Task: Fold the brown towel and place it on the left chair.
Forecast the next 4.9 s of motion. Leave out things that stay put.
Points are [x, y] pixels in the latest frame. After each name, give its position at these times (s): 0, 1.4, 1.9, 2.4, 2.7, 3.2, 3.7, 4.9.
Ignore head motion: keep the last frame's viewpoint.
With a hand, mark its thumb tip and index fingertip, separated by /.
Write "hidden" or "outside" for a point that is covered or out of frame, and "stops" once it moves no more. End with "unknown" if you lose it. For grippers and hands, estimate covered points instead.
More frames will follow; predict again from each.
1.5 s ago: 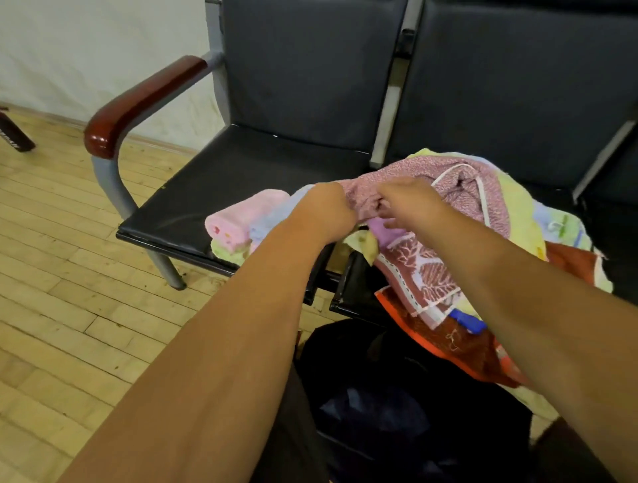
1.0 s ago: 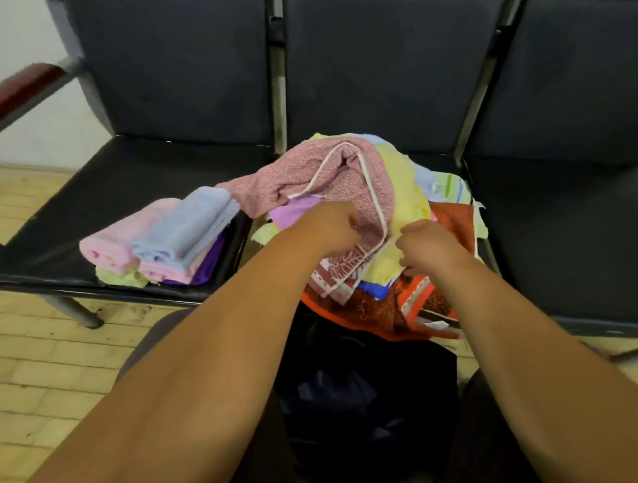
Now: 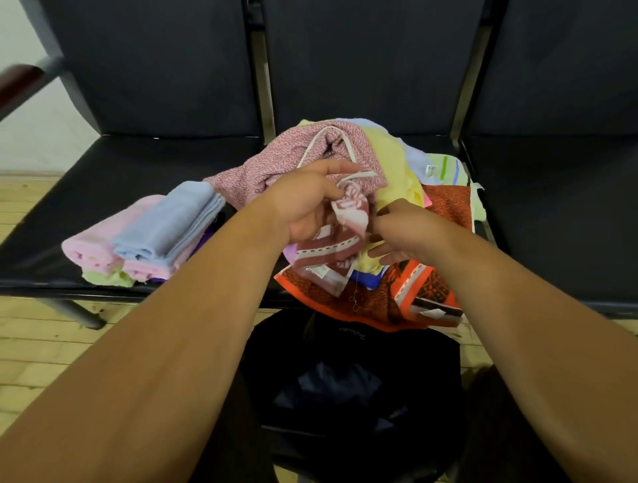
brown leaf-patterned towel: [329, 184] [348, 196] [353, 179] [315, 24] outside outside [493, 10] [309, 81]
left hand: [338, 201]/[360, 176] [277, 120]/[290, 137] [230, 126]/[248, 148] unknown
right hand: [359, 226]/[368, 233] [427, 214]/[420, 222] [492, 159]/[474, 163] unknown

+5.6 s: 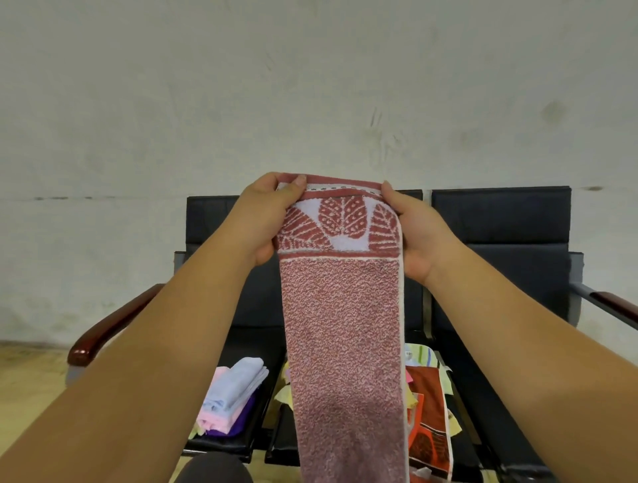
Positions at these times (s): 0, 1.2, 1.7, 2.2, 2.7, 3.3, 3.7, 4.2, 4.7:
brown leaf-patterned towel: [344, 329] [346, 452] outside outside [344, 446] [345, 431] [354, 452] [355, 443] [345, 390]
left hand: [305, 177]/[305, 184] [332, 398]/[344, 392] [328, 479]/[319, 462] outside/[316, 471] [313, 417]/[312, 424] [314, 373]/[318, 377] [330, 396]/[342, 405] [327, 405]/[333, 404] [320, 390]/[330, 384]
right hand: [379, 184]/[354, 200] [386, 361]/[366, 382] outside/[368, 474] outside/[375, 480] [360, 424]/[369, 416] [372, 374]/[360, 387] [363, 398]/[357, 406] [371, 412]/[361, 412] [378, 403]/[367, 386]

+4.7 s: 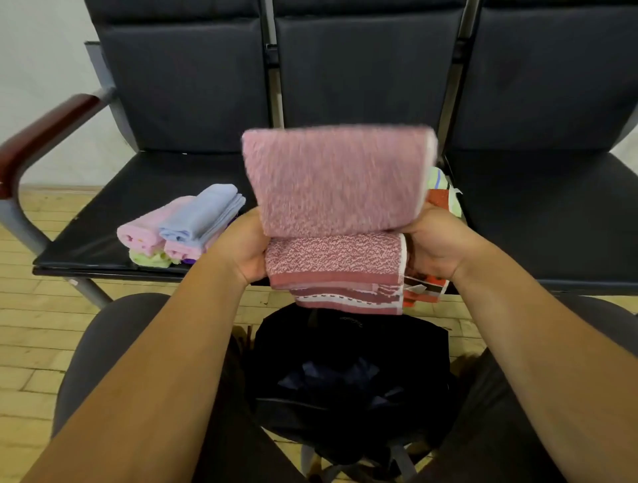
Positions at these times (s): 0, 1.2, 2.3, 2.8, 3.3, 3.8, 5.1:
brown leaf-patterned towel: [337, 214] [345, 236] [330, 241] [241, 203] [148, 179] [165, 205] [155, 206]
left hand: [302, 215]/[315, 207] [305, 243]/[315, 222] [304, 237]/[309, 235] [218, 204]/[216, 205] [132, 174]/[123, 194] [145, 209]/[132, 218] [307, 191]/[316, 189]
right hand: [380, 228]/[366, 209] [378, 244]/[371, 239] [360, 224]/[350, 222] [267, 179]/[277, 182] [170, 148]/[183, 151] [172, 180]/[186, 181] [347, 179]/[342, 183]

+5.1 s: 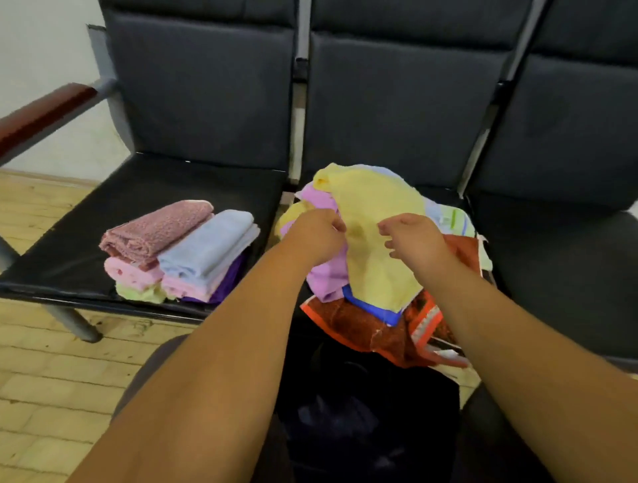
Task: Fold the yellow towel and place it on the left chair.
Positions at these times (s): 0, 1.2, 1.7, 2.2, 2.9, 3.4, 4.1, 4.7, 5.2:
yellow towel: [371, 219] [375, 208] [371, 207] [375, 205] [391, 193] [452, 156] [423, 172] [397, 244] [391, 253]
left hand: [335, 234]/[344, 231] [405, 257]/[403, 250] [388, 257]/[385, 237] [296, 215]/[303, 215] [344, 64]/[365, 83] unknown
right hand: [382, 224]/[376, 229] [401, 274]/[404, 268] [424, 235]/[425, 256] [505, 220]/[486, 227] outside/[593, 151] unknown

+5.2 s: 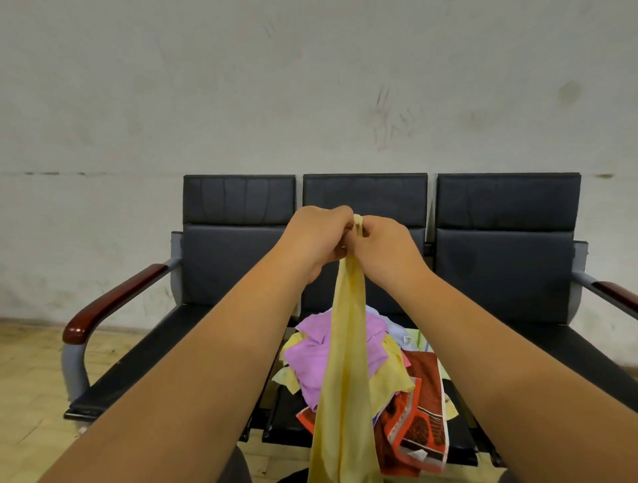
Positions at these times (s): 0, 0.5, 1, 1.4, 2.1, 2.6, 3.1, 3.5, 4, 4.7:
yellow towel: [347, 354] [349, 326] [359, 300] [358, 268] [379, 282] [363, 349] [344, 345] [341, 370] [343, 314] [347, 305]
left hand: [348, 224]/[351, 231] [325, 248]/[326, 244] [319, 170]/[328, 167] [323, 87]/[334, 88] [313, 134]/[325, 133] [316, 251]/[327, 254] [331, 283]/[346, 281] [318, 280]/[332, 281] [322, 253]/[311, 250] [322, 239]/[315, 224]
right hand: [351, 229]/[349, 248] [375, 193]/[368, 190] [414, 155]/[394, 156] [429, 98]/[410, 106] [435, 173]/[366, 194] [381, 226]/[353, 231] [387, 274]/[368, 292] [385, 289]/[366, 288] [380, 255]/[379, 239] [388, 236]/[380, 233]

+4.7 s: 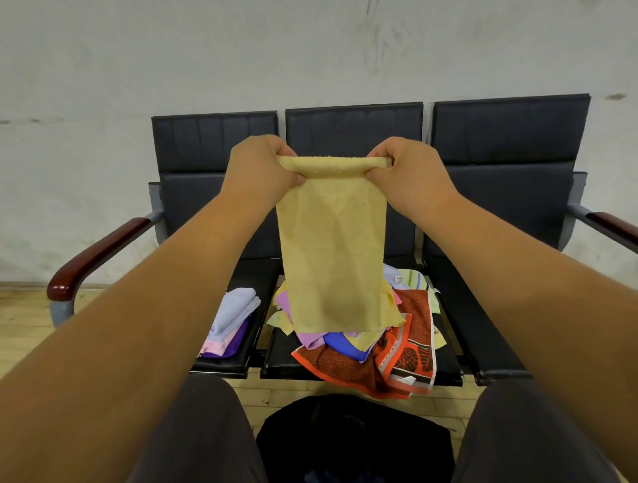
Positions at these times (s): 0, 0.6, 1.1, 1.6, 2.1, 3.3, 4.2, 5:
yellow towel: [334, 244] [335, 250] [335, 297] [352, 330] [355, 340] [346, 331] [348, 296] [344, 327]
left hand: [303, 173]/[295, 157] [296, 189]/[294, 189] [304, 211]/[307, 214] [318, 272]/[347, 292] [336, 311]/[336, 301] [322, 303]/[318, 310] [316, 305]/[321, 283] [325, 327]/[328, 316]
right hand: [376, 165]/[368, 163] [369, 198]/[365, 187] [372, 223]/[337, 246] [385, 267]/[358, 271] [380, 314]/[372, 317] [363, 313]/[365, 306] [384, 303]/[372, 286] [366, 314]/[363, 309]

